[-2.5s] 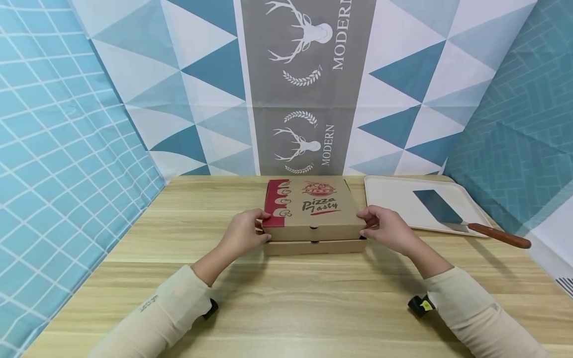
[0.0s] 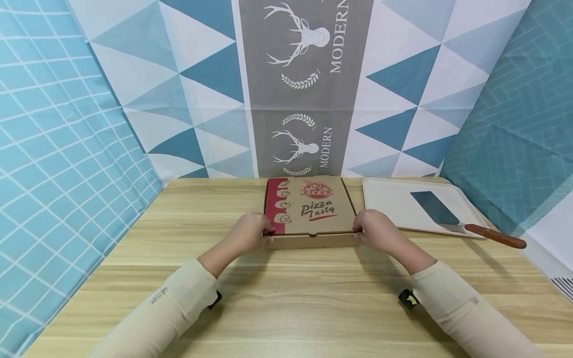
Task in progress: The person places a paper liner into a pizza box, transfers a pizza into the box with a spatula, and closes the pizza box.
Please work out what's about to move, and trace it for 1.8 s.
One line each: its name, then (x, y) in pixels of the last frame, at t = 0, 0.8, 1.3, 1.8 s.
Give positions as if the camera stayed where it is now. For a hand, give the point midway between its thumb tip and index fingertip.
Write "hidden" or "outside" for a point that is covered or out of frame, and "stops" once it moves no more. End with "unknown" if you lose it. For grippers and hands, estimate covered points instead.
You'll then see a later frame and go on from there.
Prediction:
left hand: (267, 237) (271, 222) (268, 227) unknown
right hand: (352, 236) (350, 224) (347, 228) unknown

